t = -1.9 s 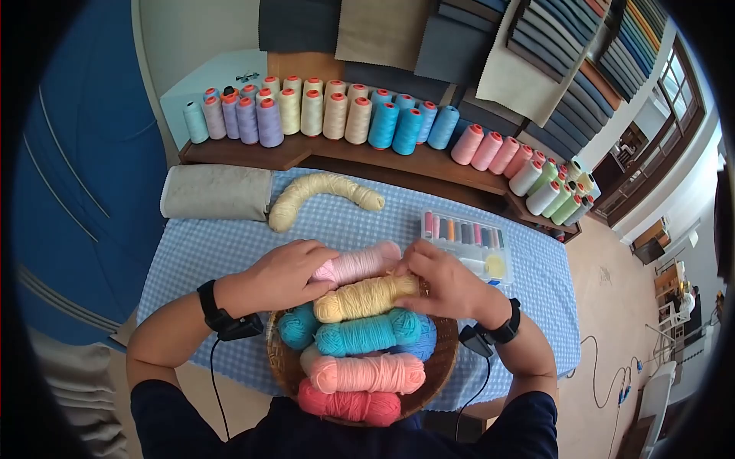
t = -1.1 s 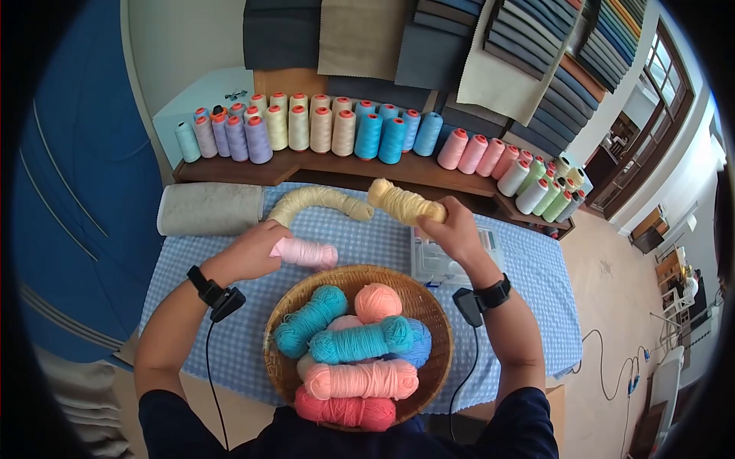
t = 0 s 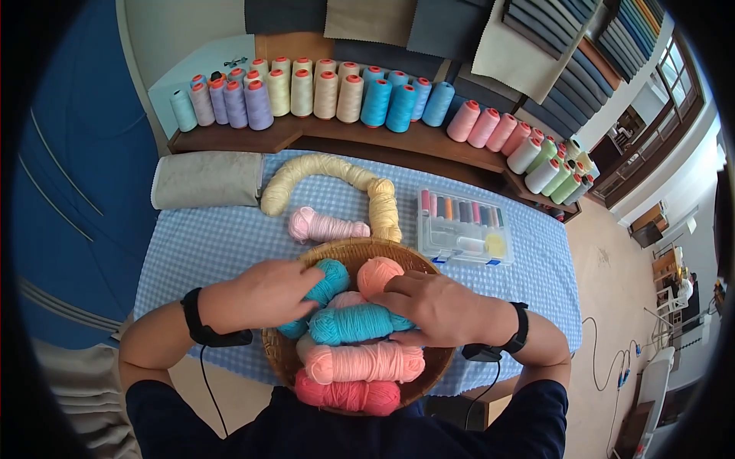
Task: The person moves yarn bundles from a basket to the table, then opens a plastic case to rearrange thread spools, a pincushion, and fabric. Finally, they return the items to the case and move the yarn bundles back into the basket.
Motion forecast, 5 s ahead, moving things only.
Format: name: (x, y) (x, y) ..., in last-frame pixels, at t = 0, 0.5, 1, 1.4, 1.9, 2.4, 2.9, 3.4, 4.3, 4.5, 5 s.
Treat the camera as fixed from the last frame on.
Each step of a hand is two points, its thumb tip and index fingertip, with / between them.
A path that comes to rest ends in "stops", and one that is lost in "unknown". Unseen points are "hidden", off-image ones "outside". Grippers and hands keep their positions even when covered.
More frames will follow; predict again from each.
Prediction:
turquoise yarn skein: (318, 289) (301, 230) (297, 182) (283, 189) stops
turquoise yarn skein: (361, 324) (414, 187) (406, 206) (409, 212) stops
light pink yarn ball: (346, 301) (346, 301) (346, 301) (350, 311) (347, 247) (320, 195) stops
peach yarn ball: (379, 277) (379, 277) (379, 277) (381, 279) (394, 224) (355, 199) stops
blue yarn ball: (417, 323) (417, 323) (417, 323) (417, 323) (417, 323) (417, 323) (401, 327) (398, 135) (371, 156) stops
peach yarn skein: (364, 363) (364, 363) (364, 363) (364, 363) (364, 363) (364, 363) (370, 373) (369, 361) (399, 179) stops
white yarn ball: (303, 347) (303, 347) (303, 347) (303, 347) (303, 347) (303, 347) (303, 347) (303, 347) (303, 347) (303, 347) (329, 364)
left hand: (315, 301)/(320, 278) (296, 254)/(304, 195) (292, 200)/(278, 182) (347, 295)/(346, 276) (359, 280)/(346, 244) (315, 215)/(317, 194) (362, 381)/(369, 341) (349, 384)/(364, 350) (407, 194)/(393, 172) (380, 227)/(376, 209) (321, 381)/(320, 352)
right hand: (396, 337)/(374, 300) (424, 199)/(436, 177) (409, 224)/(418, 206) (394, 300)/(376, 266) (390, 249)/(391, 196) (388, 230)/(377, 196) (424, 352)/(382, 312) (393, 160)/(412, 107) (425, 219)/(428, 201) (435, 274)/(432, 256) (381, 377)/(346, 357)

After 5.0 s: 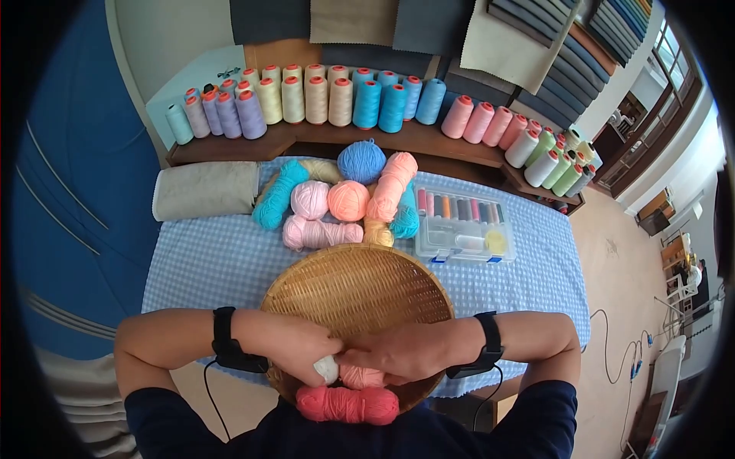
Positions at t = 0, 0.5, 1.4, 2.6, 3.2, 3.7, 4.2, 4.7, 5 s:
white yarn ball: (323, 368) (307, 184) (299, 152) stops
peach yarn ball: (361, 372) (368, 242) (328, 165) stops
coral red yarn skein: (347, 405) (347, 405) (380, 339) (369, 177) stops
round wicker basket: (357, 327) (357, 327) (357, 327) (358, 328) (197, 260) stops
large clear plastic sewing case: (463, 224) (463, 224) (463, 224) (463, 224) (464, 224) (474, 236) (501, 274) stops
left hand: (319, 385)/(319, 357) (310, 201)/(305, 162) (362, 333)/(374, 309) (277, 313)/(275, 294) (151, 304)/(156, 296) (230, 349)/(221, 331) (433, 302)/(443, 270) (435, 300)/(442, 253) (446, 295)/(438, 253)
right hand: (380, 380)/(344, 361) (380, 274)/(360, 203) (403, 344)/(403, 322) (461, 326)/(465, 307) (508, 241)/(517, 243) (518, 238)/(516, 252) (511, 327)/(521, 311) (492, 330)/(501, 319) (506, 330)/(531, 304)

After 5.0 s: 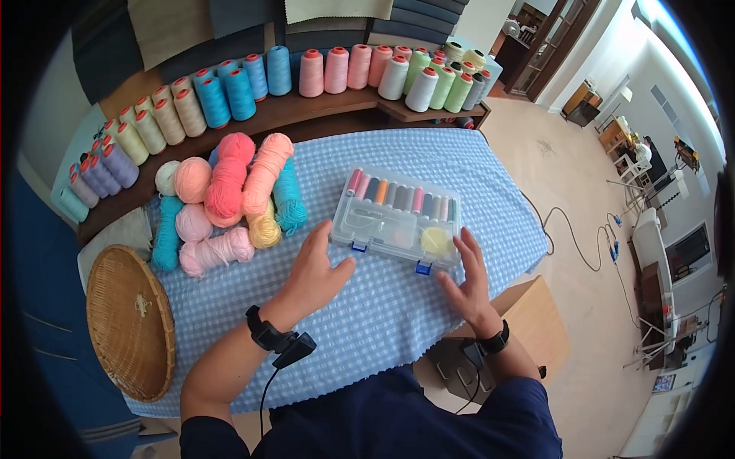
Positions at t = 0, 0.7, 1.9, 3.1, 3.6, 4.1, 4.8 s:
small clear plastic box: (380, 226) (380, 226) (337, 263) (307, 303) stops
metal thread snips: hidden hidden hidden (300, 302) (308, 302) (308, 307) (216, 301)
left hand: (350, 262)/(328, 221) (373, 239)/(355, 209) (321, 273)/(312, 247) (278, 326)/(261, 293) (287, 314)/(286, 310) (296, 314)/(284, 311) (216, 323)/(211, 316)
right hand: (439, 273)/(456, 236) (459, 140)/(458, 141) (357, 292)/(341, 270) (310, 268)/(299, 254) (341, 292)/(314, 279) (333, 289)/(310, 269) (333, 272)/(316, 254)

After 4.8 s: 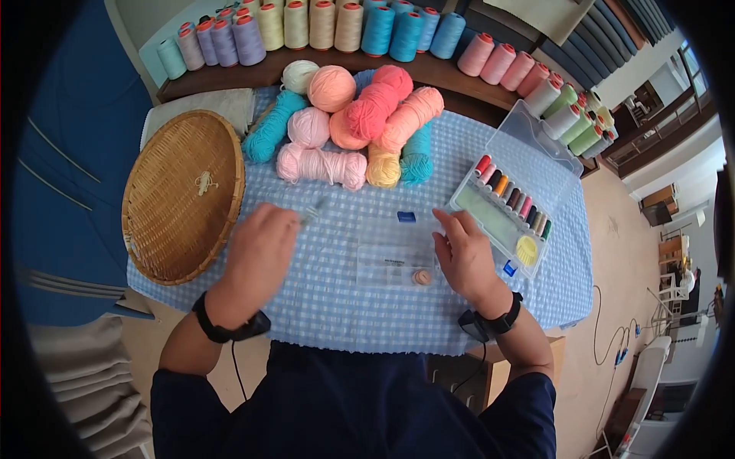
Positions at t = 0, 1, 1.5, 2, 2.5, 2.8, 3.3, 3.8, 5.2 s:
metal thread snips: (311, 213) (281, 204) stops
small rolled measuring tape: (420, 277) (422, 246) (422, 232) (399, 208) (397, 201) (391, 200) (386, 194) (381, 189) hidden
left hand: (298, 235)/(296, 226) (360, 286)/(377, 261) (372, 256)/(376, 232) (389, 217)/(392, 212) (373, 187)/(384, 190) (374, 188)/(386, 187) (381, 193)/(385, 184) (388, 192)/(396, 177) (380, 200)/(381, 196)
right hand: (436, 240)/(433, 215) (436, 276)/(431, 273) (418, 232)/(412, 224) (397, 220)/(393, 211) (396, 212)/(403, 198) (390, 205)/(394, 192) (388, 203)/(401, 196) (388, 208)/(399, 189) (387, 212)/(390, 201)

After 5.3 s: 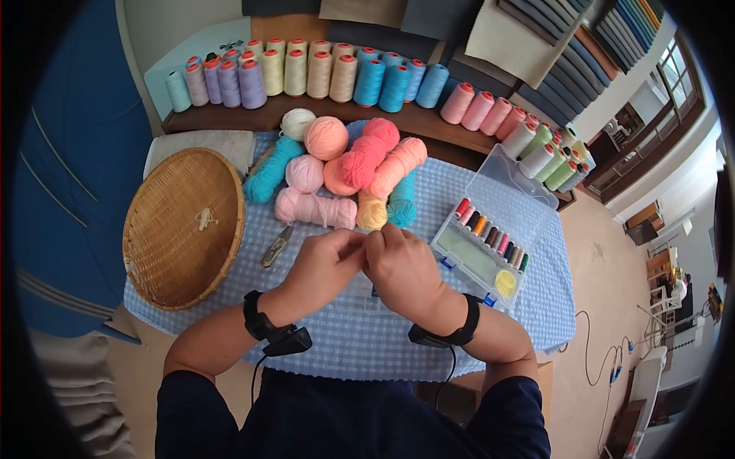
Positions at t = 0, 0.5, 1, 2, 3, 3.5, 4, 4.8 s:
small clear plastic box: (362, 293) (362, 293) (372, 287) (289, 263) (282, 272) stops
round yellow needle case: (505, 283) (505, 283) (505, 283) (506, 285) (388, 297) (358, 269) (350, 256) (343, 252)
clear plastic divider tray: (480, 251) (480, 251) (480, 251) (480, 251) (480, 251) (477, 249) (475, 249) (397, 314)
set of small thread spools (red, pink, black, brown): (491, 235) (491, 235) (491, 235) (491, 235) (491, 235) (491, 235) (491, 235) (402, 288)
left hand: (366, 252)/(366, 244) (315, 249)/(309, 248) (307, 252)/(304, 250) (312, 303)/(315, 286) (344, 331)/(344, 320) (359, 323)/(365, 306) (360, 312)/(366, 288) (345, 317)/(352, 291)
right hand: (376, 260)/(377, 249) (384, 285)/(386, 252) (406, 284)/(403, 271) (511, 288)/(500, 274) (399, 294)/(394, 286) (502, 262)/(507, 260) (509, 266)/(513, 267) (458, 302)/(457, 299)

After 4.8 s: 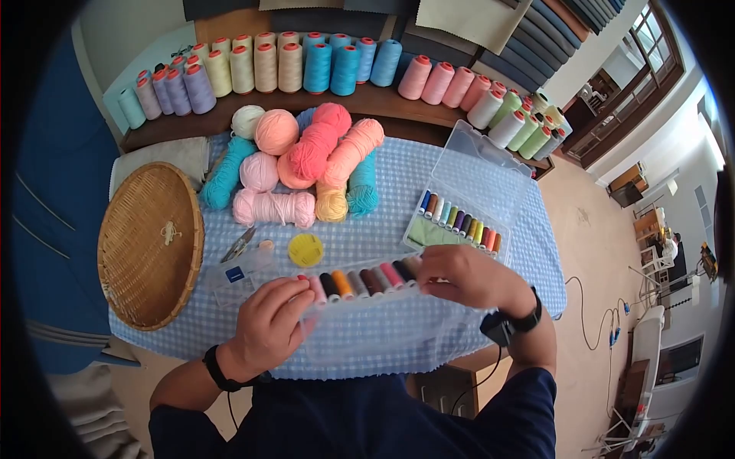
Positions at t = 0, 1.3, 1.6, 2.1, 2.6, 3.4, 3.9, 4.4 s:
large clear plastic sewing case: (456, 234) (456, 234) (456, 234) (468, 264) (480, 280) (475, 278) (493, 274) (529, 199)
clear plastic divider tray: (370, 308) (339, 308) (339, 308) (339, 308) (339, 308) (339, 308) (339, 308) hidden
folded green fabric: (434, 234) (434, 234) (434, 234) (434, 234) (456, 288) (401, 175) stops
set of small thread spools (red, pink, black, brown): (367, 281) (352, 227) stops
set of small thread spools (blue, green, purple, orange): (461, 221) (461, 221) (461, 221) (461, 221) (461, 221) (461, 221) (496, 259) (485, 217)
left hand: (310, 318)/(311, 292) (273, 327)/(286, 312) (280, 326)/(293, 312) (417, 276)/(428, 269) (438, 261)/(439, 260) (445, 228)/(449, 206) (442, 232)/(452, 225) (443, 285)/(441, 267)
right hand: (429, 291)/(428, 287) (485, 254)/(489, 250) (507, 243)/(516, 244) (512, 275)/(515, 292) (513, 297)/(513, 311) (522, 271)/(518, 279) (539, 272)/(525, 268) (531, 205)/(530, 208)

